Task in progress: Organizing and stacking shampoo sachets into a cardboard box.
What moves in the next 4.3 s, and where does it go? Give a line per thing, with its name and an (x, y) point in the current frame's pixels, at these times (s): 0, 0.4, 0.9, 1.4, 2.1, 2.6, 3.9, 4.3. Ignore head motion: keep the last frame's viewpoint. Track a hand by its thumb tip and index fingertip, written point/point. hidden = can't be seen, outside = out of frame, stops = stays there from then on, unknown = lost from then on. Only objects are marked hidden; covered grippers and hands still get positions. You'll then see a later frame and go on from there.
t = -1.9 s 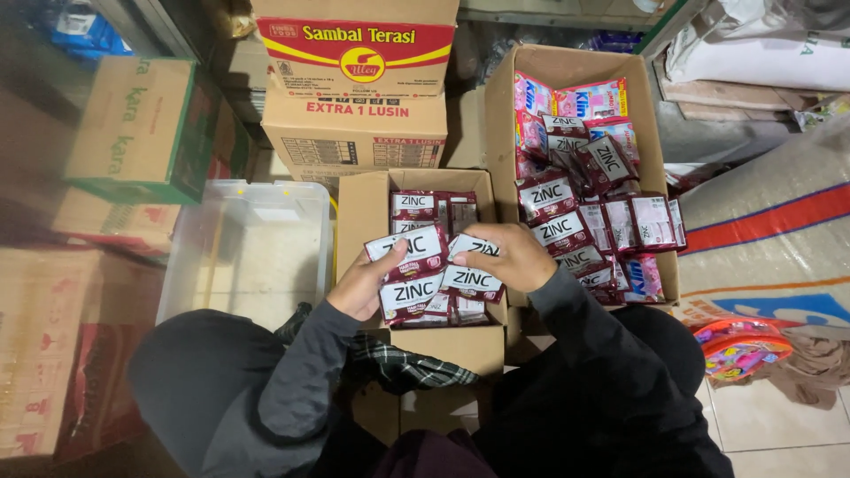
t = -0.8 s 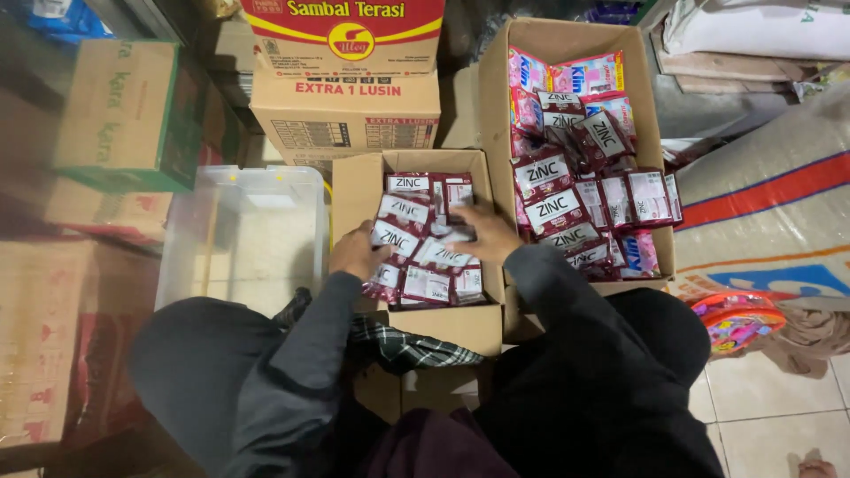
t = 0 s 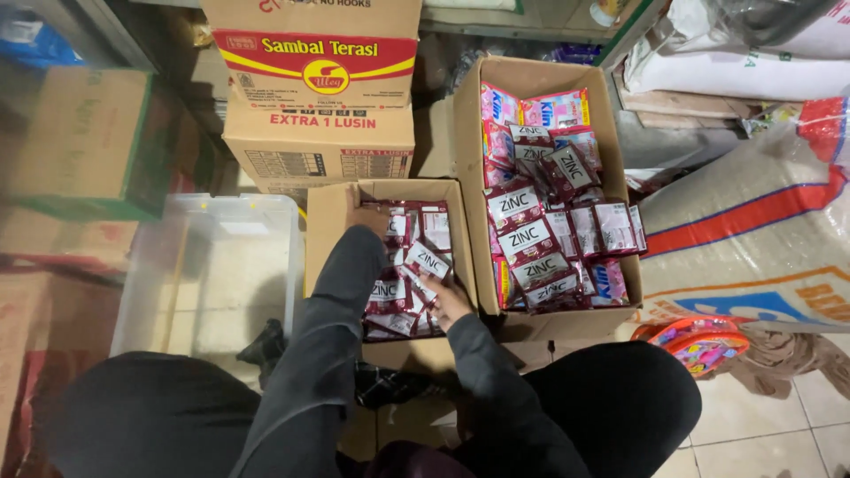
maroon ZINC sachet strip bunch: (405, 276) (410, 274) (589, 190) (559, 214) (524, 233) stops
large ZINC sachet sheet: (422, 230) (422, 230) (422, 230) (422, 230) (422, 230) (399, 282) (519, 316) (431, 254)
left hand: (382, 236)/(383, 205) (387, 243)/(386, 218) (499, 141)/(485, 115) (521, 206)/(497, 162) (375, 294)/(369, 285) (395, 299)/(386, 291) (375, 307)/(388, 295) (334, 141)/(364, 137)
right hand: (419, 276)/(439, 272) (427, 281)/(439, 272) (628, 177)/(652, 144) (593, 198)/(624, 180) (400, 319)/(417, 286) (413, 313)/(418, 280) (732, 336)/(742, 332) (582, 320)/(576, 256)

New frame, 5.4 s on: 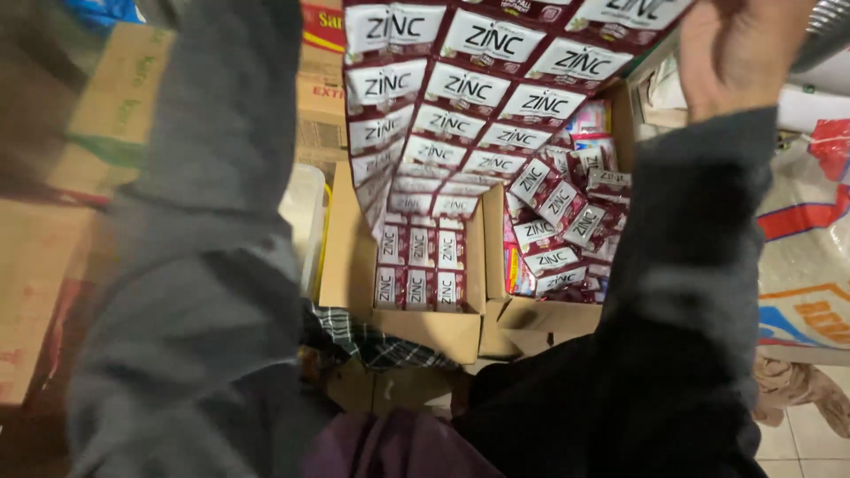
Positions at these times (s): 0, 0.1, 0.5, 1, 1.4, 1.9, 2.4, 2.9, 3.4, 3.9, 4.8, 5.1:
large ZINC sachet sheet: (458, 126) (440, 139) (397, 262) (398, 263) (400, 269) (392, 269) (385, 247) (396, 233) (393, 233) (389, 232) (391, 240) (392, 243)
left hand: (390, 79)/(389, 89) (365, 131)/(354, 143) (332, 340)/(298, 347) (337, 350)/(323, 348) (329, 332)/(317, 321) (320, 250)/(304, 237) (408, 264)/(403, 261) (406, 264)/(408, 270) (403, 266)/(407, 269) (399, 245)/(407, 248) (400, 284)/(402, 280) (402, 286)/(411, 278)

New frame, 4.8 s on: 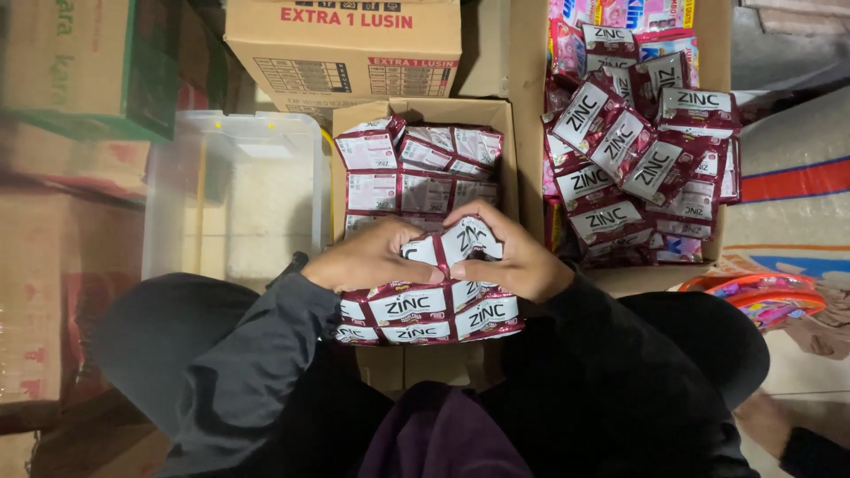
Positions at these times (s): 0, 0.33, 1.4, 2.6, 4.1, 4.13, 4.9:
left hand: (433, 280)/(435, 271) (436, 282)/(444, 268) (433, 266)/(432, 275) (426, 232)/(413, 267) (444, 282)/(434, 279) (443, 282)/(432, 282) (433, 266)/(453, 273)
right hand: (456, 274)/(449, 223) (462, 273)/(452, 235) (459, 262)/(459, 250) (475, 270)/(453, 233) (458, 285)/(452, 275) (458, 285)/(450, 275) (457, 275)/(454, 268)

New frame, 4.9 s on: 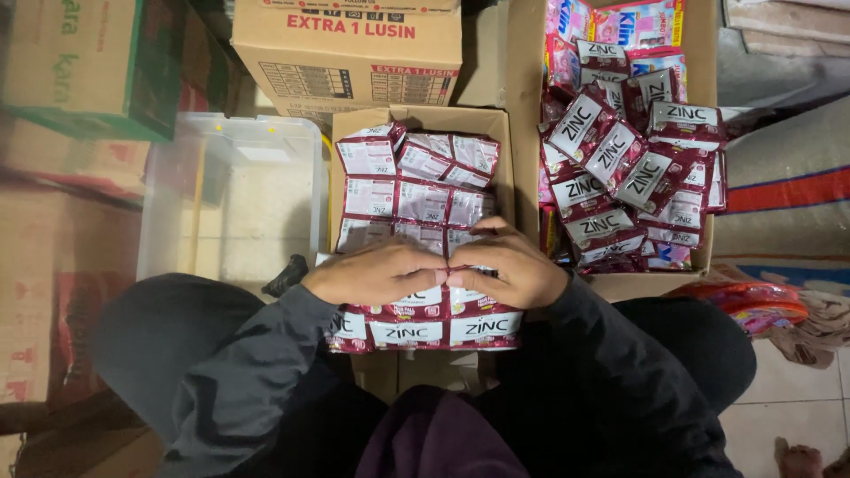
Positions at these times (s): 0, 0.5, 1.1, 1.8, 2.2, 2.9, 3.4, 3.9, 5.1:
left hand: (431, 271)/(451, 278) (437, 259)/(460, 259) (425, 261)/(445, 268) (437, 267)/(447, 285) (435, 288)/(447, 261) (432, 309)/(433, 310) (435, 306)/(437, 312) (427, 284)/(449, 285) (435, 277)/(442, 266)
right hand: (456, 280)/(452, 273) (456, 274)/(456, 275) (456, 266)/(464, 270) (458, 273)/(455, 277) (464, 295)/(471, 285) (459, 297)/(461, 304) (456, 303)/(453, 316) (464, 282)/(442, 275) (455, 278)/(444, 263)

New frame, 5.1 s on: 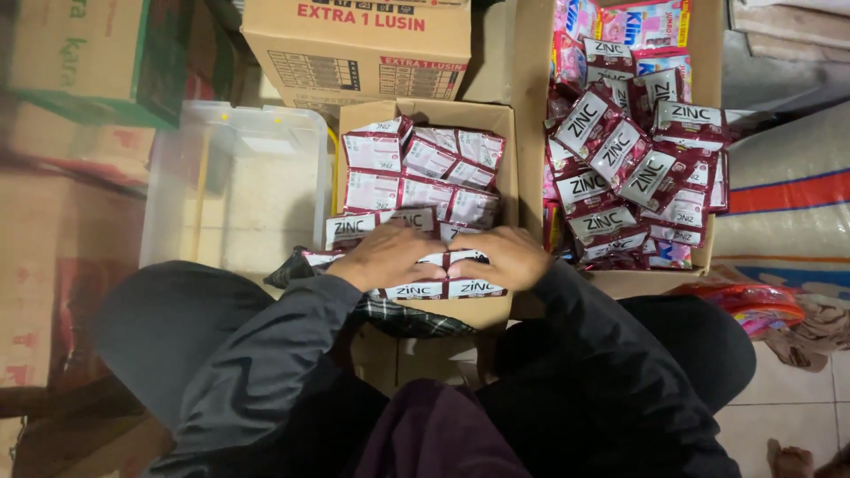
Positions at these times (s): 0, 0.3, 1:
left hand: (437, 268)/(444, 257) (439, 258)/(451, 255) (419, 235)/(428, 226)
right hand: (458, 270)/(446, 254) (461, 263)/(448, 255) (468, 261)/(457, 231)

